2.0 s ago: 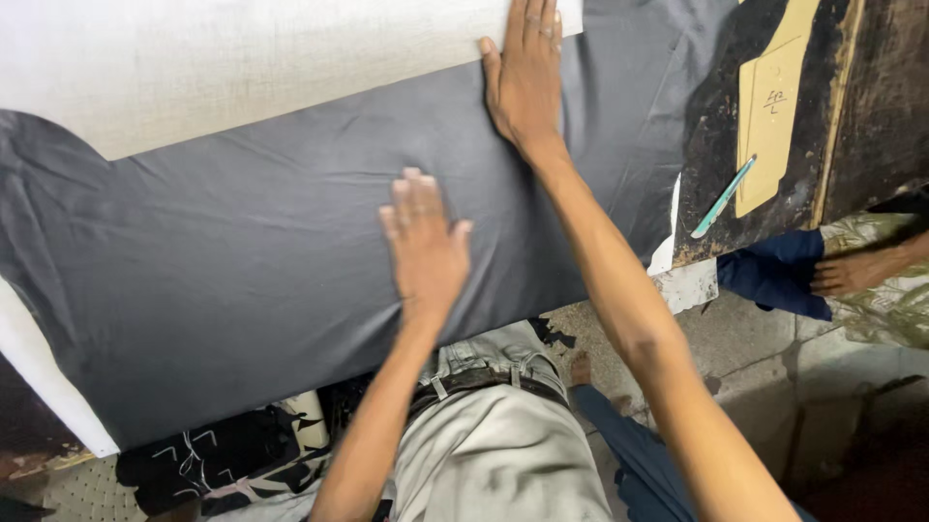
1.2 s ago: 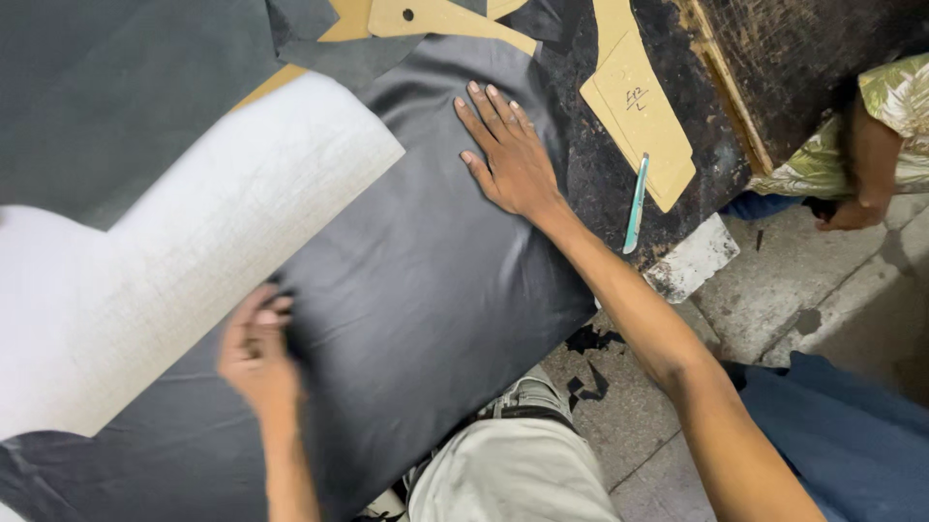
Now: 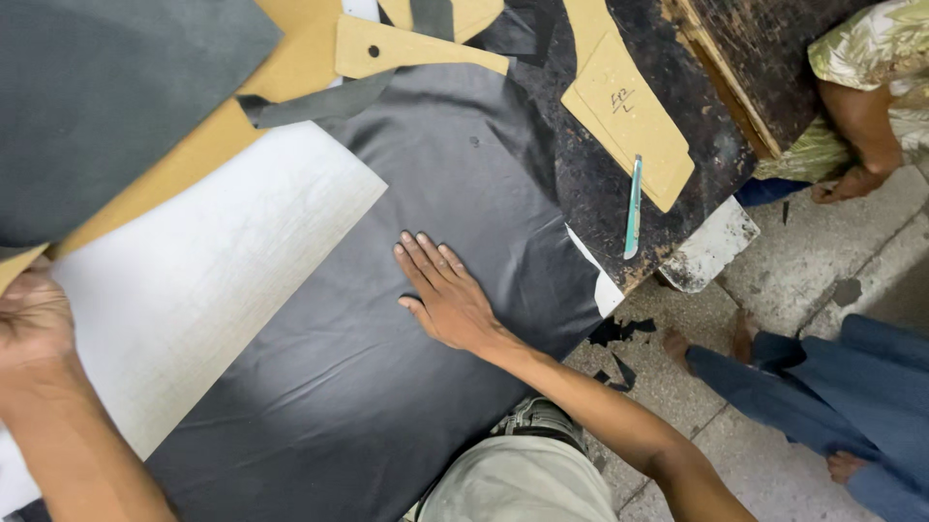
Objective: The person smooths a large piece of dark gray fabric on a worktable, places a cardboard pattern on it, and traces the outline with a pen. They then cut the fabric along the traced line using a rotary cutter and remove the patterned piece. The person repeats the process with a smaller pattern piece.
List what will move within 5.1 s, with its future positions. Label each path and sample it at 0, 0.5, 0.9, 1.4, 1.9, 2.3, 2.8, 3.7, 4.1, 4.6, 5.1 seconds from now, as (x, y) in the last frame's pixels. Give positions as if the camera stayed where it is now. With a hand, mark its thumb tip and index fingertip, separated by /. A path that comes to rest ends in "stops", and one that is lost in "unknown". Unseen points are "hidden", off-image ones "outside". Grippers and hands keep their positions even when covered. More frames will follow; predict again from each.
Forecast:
large tan cardboard pattern: (17, 267) (104, 300) (182, 330) (357, 327) (482, 198) (533, 149) (519, 151) (500, 161) (507, 164) (411, 269) (403, 268)
cut gray-green fabric panel: (102, 94) (101, 115) (100, 136) (100, 136) hidden hidden hidden hidden hidden hidden hidden
right hand: (406, 291)/(408, 240) (507, 245)/(514, 205) outside outside/(531, 509) (645, 191)/(645, 180) (707, 169)/(711, 164) (689, 193)/(688, 180) (658, 187)/(662, 175) (665, 184)/(669, 169) (570, 182)/(567, 168) (556, 163)/(557, 153)

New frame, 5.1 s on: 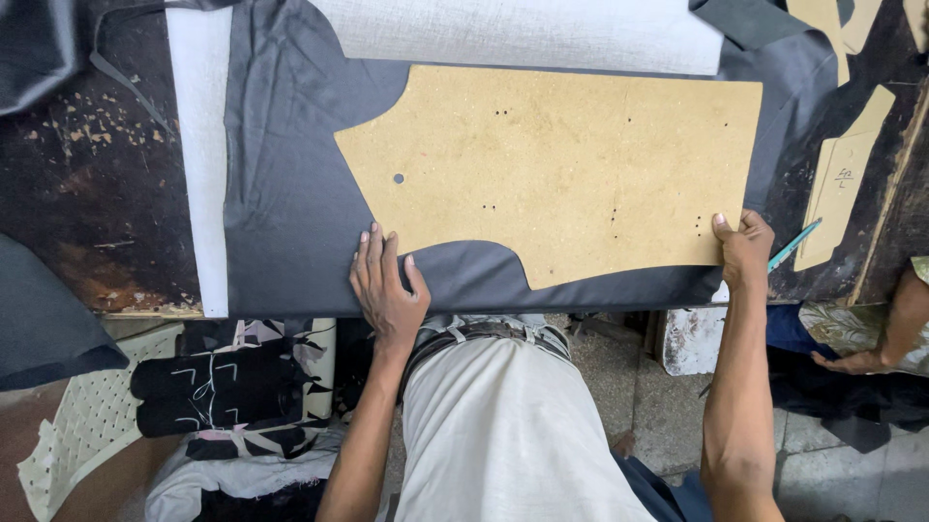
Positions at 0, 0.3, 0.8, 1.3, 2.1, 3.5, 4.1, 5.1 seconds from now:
large tan cardboard pattern: (563, 171) (563, 172) (565, 171) (532, 216) (364, 227) (540, 218) (705, 260) (736, 248)
left hand: (407, 259)/(391, 235) (406, 260)/(391, 237) (407, 259)/(391, 233) (400, 256)/(388, 228) (409, 368)/(369, 341) (370, 276)/(367, 244) (491, 313)/(515, 297) (473, 265)/(466, 228)
right hand: (714, 206)/(718, 201) (713, 206)/(716, 202) (709, 218)/(711, 214) (687, 295)/(676, 292) (510, 351)/(501, 316) (686, 282)/(684, 274) (815, 321)/(830, 304) (878, 323)/(884, 316)

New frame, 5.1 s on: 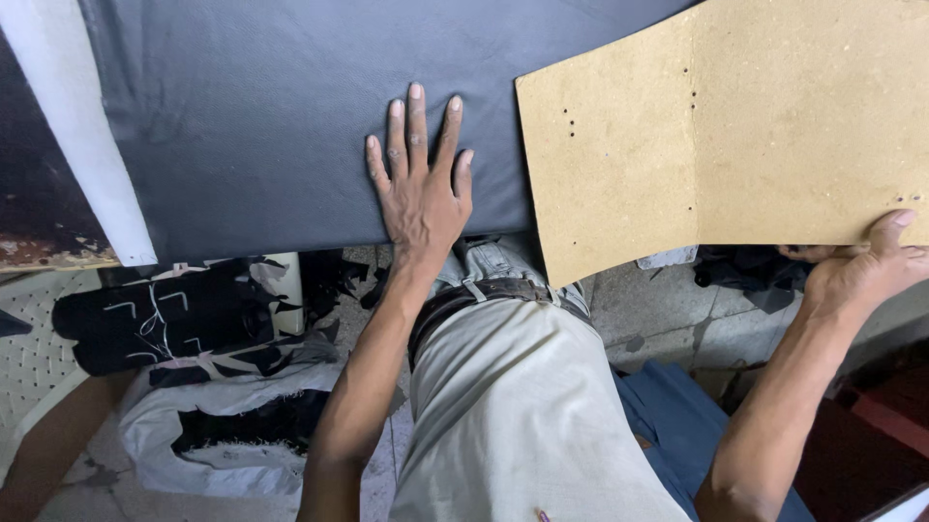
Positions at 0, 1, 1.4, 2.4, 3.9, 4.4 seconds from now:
large tan cardboard pattern: (755, 130) (740, 121) (728, 111) (718, 115) (660, 34) (660, 34)
left hand: (464, 159)/(455, 109) (455, 176)/(449, 145) (450, 179)/(449, 140) (446, 178)/(444, 142) (450, 167)/(417, 124) (453, 172)/(416, 128)
right hand: (895, 214)/(898, 206) (885, 199)/(894, 188) (876, 181)/(888, 171) (874, 190)/(883, 181) outside (556, 482)/(486, 392)

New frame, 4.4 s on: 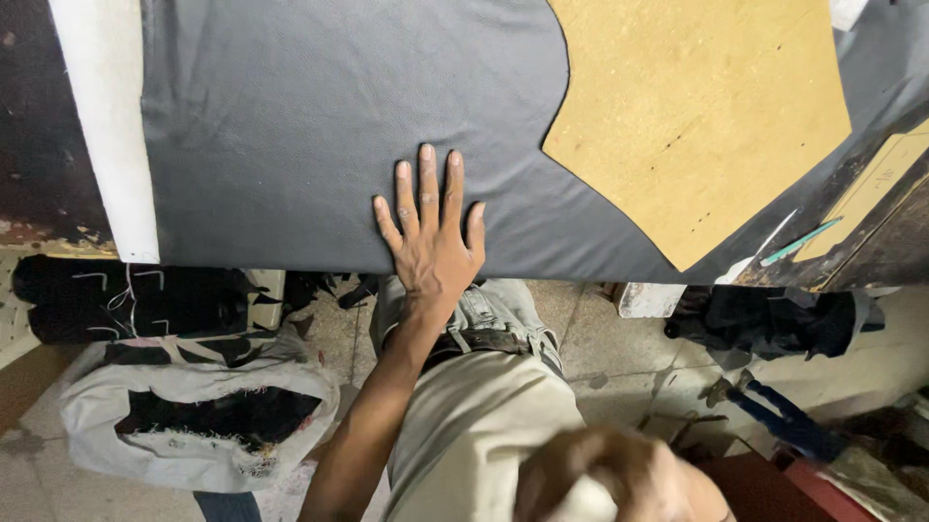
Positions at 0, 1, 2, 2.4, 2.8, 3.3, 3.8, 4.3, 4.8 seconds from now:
left hand: (478, 203)/(451, 155) (477, 194)/(455, 144) (471, 193)/(447, 142) (469, 193)/(446, 141) (466, 191)/(444, 140) (466, 192)/(442, 140) (462, 192)/(440, 140) (460, 195)/(441, 147) (466, 174)/(481, 117)
right hand: outside/(517, 470) (482, 211)/(496, 159) (483, 211)/(490, 159) (480, 202)/(489, 152) (480, 202)/(487, 152) (475, 206)/(481, 156) (472, 204)/(479, 154) (473, 206)/(485, 154) (535, 218)/(528, 198)

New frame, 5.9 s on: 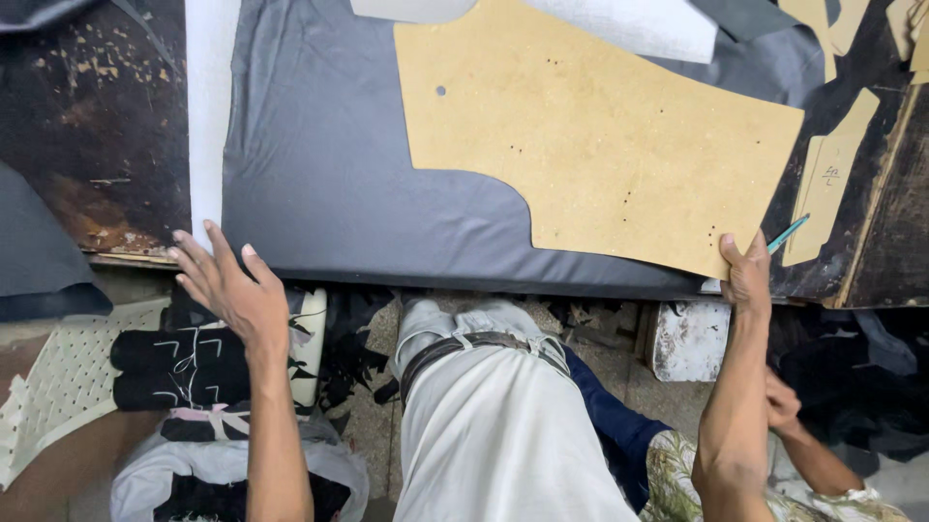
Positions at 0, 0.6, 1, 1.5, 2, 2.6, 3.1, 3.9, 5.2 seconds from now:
large tan cardboard pattern: (602, 142) (600, 139) (609, 141) (615, 159) (624, 154) (639, 149) (632, 160) (592, 145) (652, 201)
left hand: (252, 249)/(214, 222) (361, 168)/(355, 153) (361, 179)/(353, 167) (348, 174)/(339, 173) (352, 199)/(347, 199) (466, 227)/(461, 215) (507, 251)/(504, 245) (384, 213)/(382, 203) (490, 85)/(487, 68)
right hand: (721, 229)/(733, 206) (687, 205)/(693, 182) (685, 214)/(693, 195) (669, 253)/(693, 249) (674, 232)/(701, 230) (643, 253)/(695, 231) (650, 259)/(704, 238) (618, 259)/(624, 243) (653, 249)/(663, 235)

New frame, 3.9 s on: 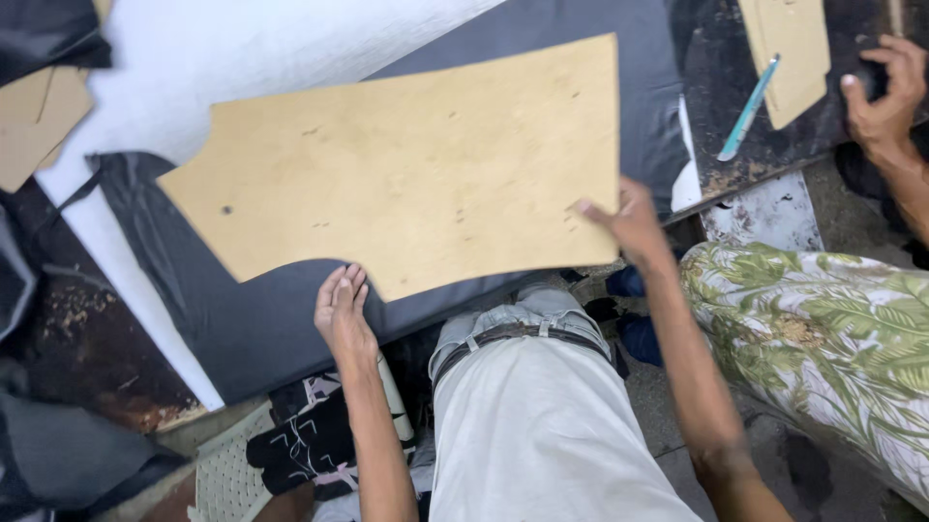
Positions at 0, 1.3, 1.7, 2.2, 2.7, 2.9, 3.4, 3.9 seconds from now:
large tan cardboard pattern: (414, 167) (491, 183) (491, 190) (489, 192) (458, 197) (448, 182) (455, 180) (485, 168)
left hand: (344, 280)/(343, 270) (348, 133)/(339, 118) (306, 325)/(301, 314) (350, 327)/(332, 313) (345, 347)/(326, 333) (339, 348)/(317, 335) (340, 345)/(313, 326) (365, 327)/(335, 308)
right hand: (582, 205)/(586, 182) (618, 174)/(627, 149) (631, 173)/(633, 157) (647, 163)/(648, 153) (638, 186)/(646, 158) (623, 169)/(628, 140) (606, 179)/(620, 145) (598, 184)/(638, 130)

